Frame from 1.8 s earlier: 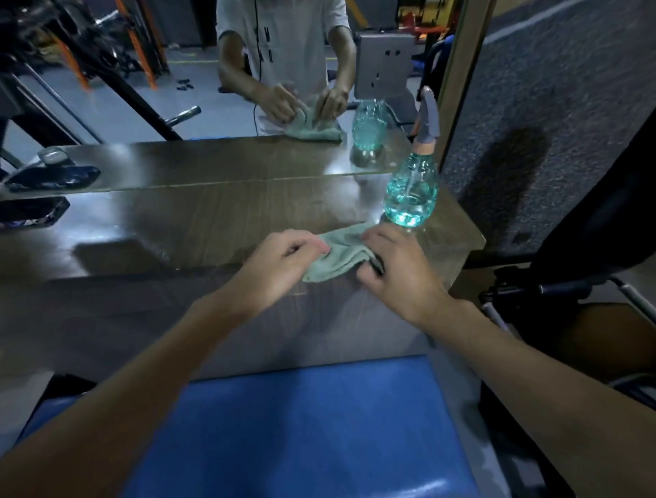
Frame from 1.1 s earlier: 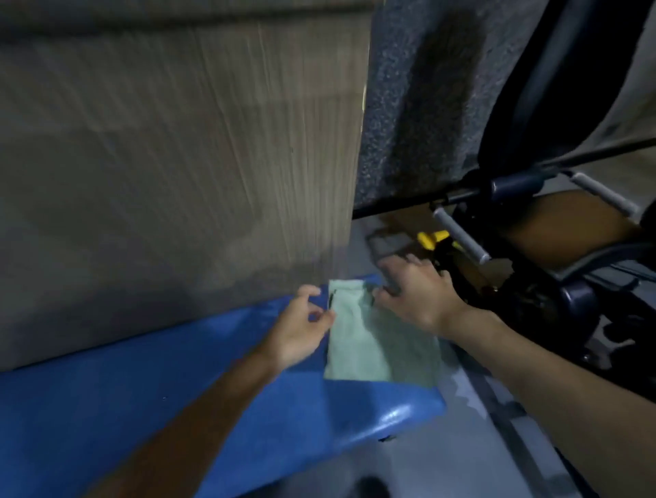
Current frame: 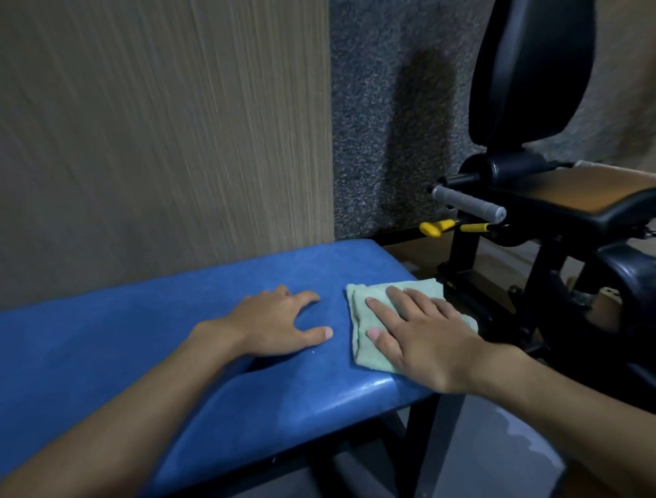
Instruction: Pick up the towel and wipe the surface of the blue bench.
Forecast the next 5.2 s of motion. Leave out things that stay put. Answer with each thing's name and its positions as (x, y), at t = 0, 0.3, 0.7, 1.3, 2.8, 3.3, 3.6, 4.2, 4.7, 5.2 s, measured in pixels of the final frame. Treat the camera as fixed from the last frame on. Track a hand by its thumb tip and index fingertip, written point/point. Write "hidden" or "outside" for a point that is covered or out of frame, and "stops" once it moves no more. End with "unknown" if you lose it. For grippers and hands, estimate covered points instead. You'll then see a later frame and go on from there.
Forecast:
light green towel: (402, 323) (396, 317) (348, 253) (392, 324) (361, 288) (338, 262) (355, 324) (366, 333) (328, 262) (332, 283)
left hand: (334, 331)/(319, 297) (329, 318)/(316, 289) (325, 321)/(319, 285) (323, 317)/(318, 286) (295, 319)/(288, 281) (293, 323)/(287, 284) (293, 320)/(285, 285) (403, 334)/(375, 290) (352, 260)/(338, 241) (362, 284)/(343, 261)
right hand: (368, 328)/(366, 292) (369, 320)/(362, 288) (337, 251)/(340, 239) (381, 329)/(365, 297) (336, 292)/(334, 271) (313, 267)/(316, 250) (319, 333)/(317, 298) (415, 300)/(402, 294) (377, 294)/(378, 264) (384, 280)/(379, 262)

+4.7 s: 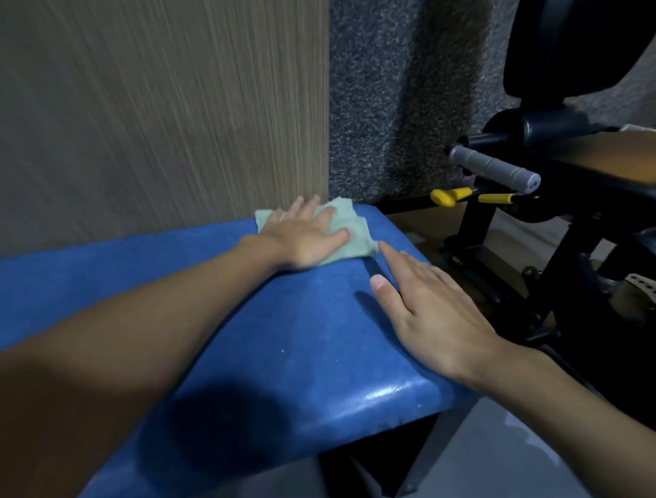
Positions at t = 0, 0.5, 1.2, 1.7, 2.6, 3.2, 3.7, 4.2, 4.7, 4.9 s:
light green towel: (318, 231) (319, 258) (305, 256) (295, 261) (281, 226) (281, 364) (270, 231) (268, 320) (260, 280) (255, 233)
left hand: (346, 230)/(332, 205) (355, 262)/(335, 230) (344, 261)/(324, 227) (331, 266)/(314, 229) (306, 226)/(291, 206) (332, 390)/(315, 302) (294, 234)/(286, 212) (309, 336)/(298, 276) (288, 287)/(282, 248) (278, 235)/(270, 214)
right hand: (373, 278)/(377, 237) (383, 260)/(380, 234) (370, 280)/(363, 254) (367, 281)/(369, 249) (349, 291)/(337, 260) (348, 282)/(341, 270) (332, 289)/(326, 252) (338, 280)/(334, 255) (319, 289)/(319, 255) (316, 291)/(312, 263)

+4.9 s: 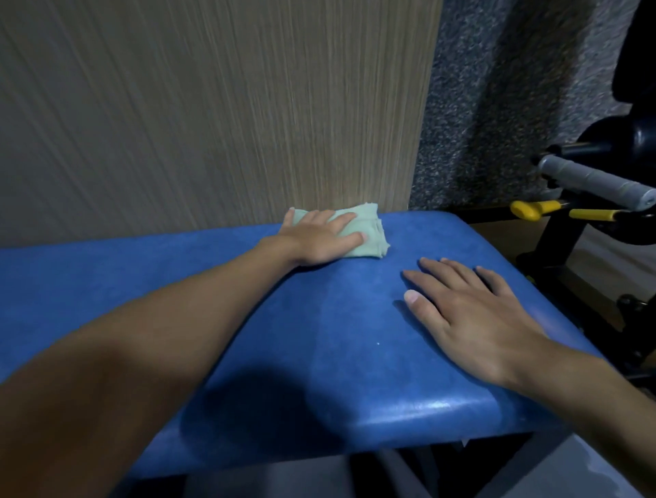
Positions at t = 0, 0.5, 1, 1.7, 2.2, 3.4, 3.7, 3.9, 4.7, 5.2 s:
light green towel: (338, 232) (345, 312) (332, 281) (331, 324) (324, 274) (309, 310) (308, 236) (307, 239) (304, 311) (300, 240)
left hand: (362, 235)/(352, 215) (384, 328)/(369, 275) (363, 286)/(346, 248) (369, 341)/(351, 282) (347, 280)/(336, 244) (345, 325)/(332, 273) (337, 243)/(323, 219) (336, 244)/(323, 221) (338, 319)/(327, 271) (328, 241)/(315, 220)
right hand: (411, 290)/(399, 264) (412, 288)/(400, 270) (398, 296)/(395, 266) (399, 293)/(393, 270) (384, 303)/(381, 265) (380, 303)/(373, 275) (379, 305)/(372, 272) (380, 304)/(373, 274) (368, 312)/(365, 278) (366, 310)/(364, 276)

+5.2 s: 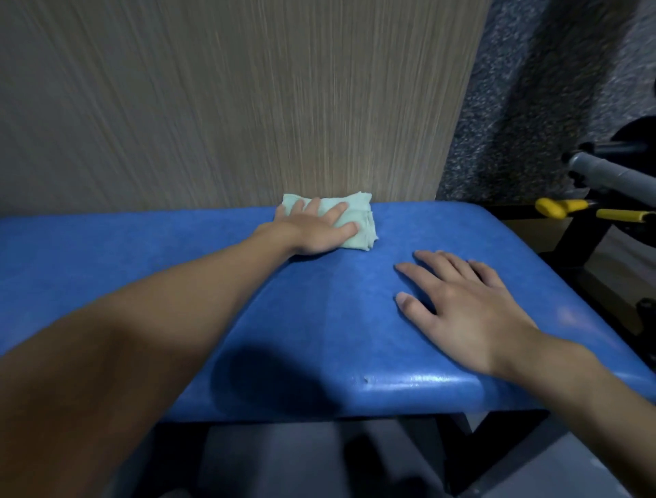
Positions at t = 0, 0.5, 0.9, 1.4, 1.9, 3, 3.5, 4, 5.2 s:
light green towel: (330, 222) (314, 336) (318, 243) (316, 245) (303, 326) (271, 333) (283, 283) (279, 331) (295, 220)
left hand: (359, 224)/(344, 204) (361, 359)/(350, 284) (345, 248)/(335, 221) (344, 249)/(333, 221) (349, 337)/(337, 277) (313, 378)/(314, 296) (261, 264)/(252, 286) (297, 264)/(290, 235) (323, 229)/(316, 206)
right hand: (399, 288)/(395, 258) (394, 282)/(393, 253) (388, 282)/(384, 253) (389, 282)/(384, 252) (384, 281)/(380, 253) (380, 289)/(383, 266) (390, 294)/(387, 271) (390, 296)/(384, 271) (370, 295)/(373, 260)

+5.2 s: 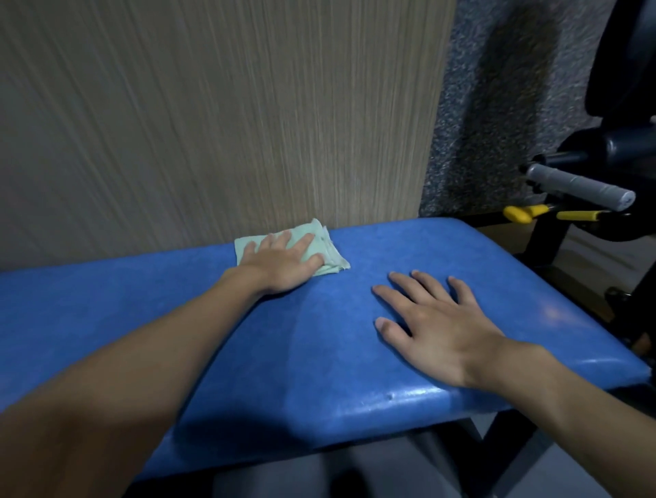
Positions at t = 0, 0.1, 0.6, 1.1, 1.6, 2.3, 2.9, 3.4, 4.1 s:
light green towel: (291, 249) (294, 269) (283, 338) (279, 247) (263, 382) (267, 250) (255, 381) (262, 254) (232, 380)
left hand: (320, 255)/(309, 234) (327, 276)/(317, 248) (328, 347)/(318, 293) (308, 249)/(298, 231) (302, 388)/(300, 323) (292, 251)/(279, 232) (286, 408)/(285, 325) (286, 258)/(274, 237) (269, 399)/(266, 323)
right hand: (378, 314)/(374, 281) (377, 314)/(373, 281) (352, 319)/(348, 289) (350, 323)/(347, 288) (351, 315)/(347, 291) (329, 324)/(325, 290) (328, 313)/(326, 287) (323, 322)/(323, 287) (323, 321)/(325, 292)

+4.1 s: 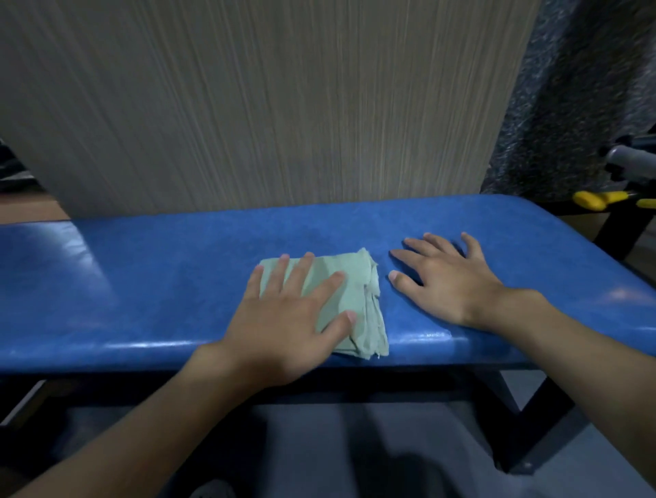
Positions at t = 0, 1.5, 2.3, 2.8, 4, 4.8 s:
light green towel: (318, 303) (312, 266) (308, 265) (303, 266) (286, 269) (271, 282)
left hand: (351, 316)/(342, 265) (340, 276)/(335, 240) (335, 278)/(332, 241) (329, 278)/(326, 242) (314, 279)/(311, 244) (300, 297)/(304, 255)
right hand: (390, 270)/(390, 249) (368, 268)/(365, 247) (368, 267)/(364, 245) (360, 269)/(359, 245) (345, 269)/(344, 243) (344, 264)/(347, 246)

